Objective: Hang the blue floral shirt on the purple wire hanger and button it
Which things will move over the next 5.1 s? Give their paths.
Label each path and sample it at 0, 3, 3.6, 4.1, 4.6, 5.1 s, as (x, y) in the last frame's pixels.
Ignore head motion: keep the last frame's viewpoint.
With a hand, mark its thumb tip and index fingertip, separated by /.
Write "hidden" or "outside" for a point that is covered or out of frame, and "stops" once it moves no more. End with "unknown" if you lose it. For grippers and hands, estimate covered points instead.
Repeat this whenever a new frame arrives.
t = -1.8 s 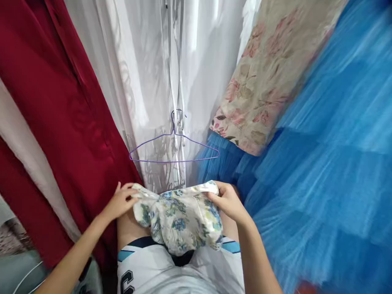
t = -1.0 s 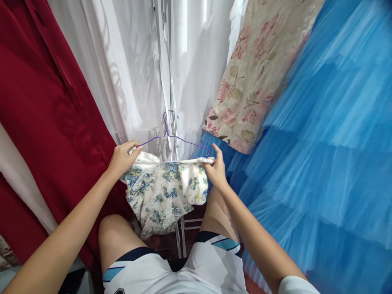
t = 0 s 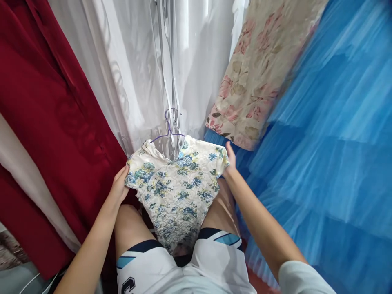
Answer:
blue floral shirt: (178, 189) hidden (174, 192) (175, 188) (181, 184) (189, 183)
purple wire hanger: (171, 145) hidden hidden (183, 148) (183, 133) (183, 133)
right hand: (212, 147)/(207, 147) (200, 222)/(189, 227) (203, 194)/(196, 199) (182, 196)/(187, 204) (191, 194)/(191, 204) (193, 199)/(195, 207)

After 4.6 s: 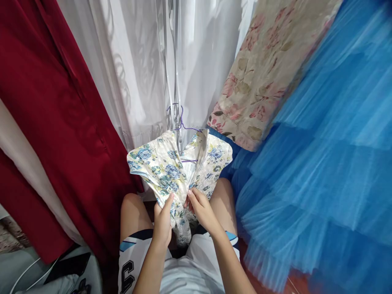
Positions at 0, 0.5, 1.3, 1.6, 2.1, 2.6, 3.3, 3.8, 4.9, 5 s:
blue floral shirt: (178, 181) (185, 181) (176, 175) (183, 184) (181, 181) (182, 182) (186, 185) (201, 209) (179, 214) (179, 209)
left hand: (174, 195)/(169, 189) (184, 201)/(184, 195) (192, 202)/(194, 204) (179, 154)/(179, 144) (165, 130)/(168, 135) (175, 138)/(177, 142) (147, 168)/(148, 174) (201, 190)/(205, 198) (151, 215)/(148, 213) (146, 206)/(144, 204)
right hand: (188, 192)/(187, 202) (189, 197)/(190, 205) (186, 132)/(185, 136) (194, 143)/(193, 147) (184, 155)/(186, 160) (182, 144)/(181, 152) (197, 170)/(195, 177) (211, 180)/(202, 197) (208, 198)/(195, 187) (206, 187)/(195, 177)

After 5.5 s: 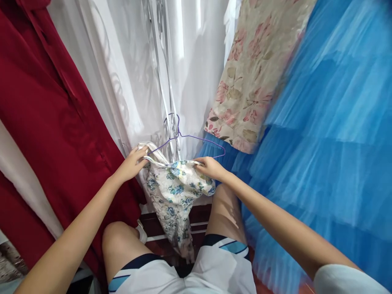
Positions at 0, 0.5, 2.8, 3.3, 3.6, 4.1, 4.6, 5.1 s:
blue floral shirt: (178, 192) (185, 198) hidden hidden hidden (170, 194) (169, 199) (171, 192)
purple wire hanger: (181, 147) (182, 147) hidden hidden hidden (168, 152) stops
right hand: (197, 169)/(190, 164) (214, 154)/(215, 139) (192, 232)/(172, 218) (182, 237)/(163, 253) (195, 217)/(193, 219) (180, 201)/(182, 204) (182, 209)/(185, 218) (177, 165)/(176, 171)

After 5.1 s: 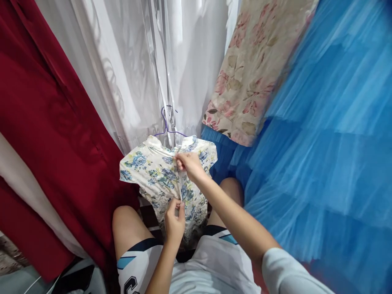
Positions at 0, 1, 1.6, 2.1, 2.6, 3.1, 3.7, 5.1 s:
blue floral shirt: (170, 184) (169, 185) (173, 189) (179, 181) (185, 218) (198, 221) (159, 193) (177, 188)
left hand: (183, 206)/(183, 208) (149, 137)/(151, 137) (157, 139)/(159, 141) (132, 181)/(133, 183) (177, 182)/(181, 182) (176, 226)/(173, 224) unknown
right hand: (176, 157)/(175, 163) (171, 161)/(173, 167) (170, 155)/(173, 163) (181, 183)/(182, 192) (179, 195)/(181, 200) (209, 196)/(211, 200) (189, 169)/(182, 157) unknown

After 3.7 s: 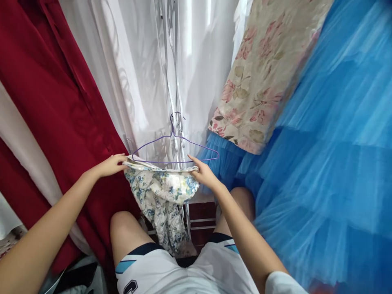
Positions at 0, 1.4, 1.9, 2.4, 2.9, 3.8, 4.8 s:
blue floral shirt: (164, 194) (181, 190) (186, 183) (183, 179) (150, 225) (187, 206) (180, 189)
purple wire hanger: (174, 147) (174, 147) (178, 138) (165, 134) (145, 205) (194, 161) (181, 140)

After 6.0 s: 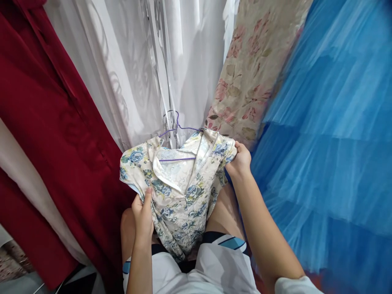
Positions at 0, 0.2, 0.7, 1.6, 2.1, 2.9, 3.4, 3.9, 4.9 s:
blue floral shirt: (179, 194) (181, 192) (182, 196) (177, 193) (183, 182) (185, 189) (186, 175) (202, 183) (183, 216)
left hand: (150, 190)/(149, 185) (149, 192)/(147, 187) (154, 204)/(153, 200) (152, 211)/(142, 209) (189, 211)/(189, 217) (184, 149)/(186, 149) (136, 168)/(139, 171) (185, 184)/(189, 184) (151, 204)/(154, 203)
right hand: (234, 143)/(233, 144) (238, 140)/(235, 143) (221, 184)/(223, 181) (190, 207)/(196, 213) (191, 179)/(193, 187) (186, 151)/(189, 157) (180, 180)/(184, 186) (216, 183)/(214, 187) (200, 183)/(198, 183)

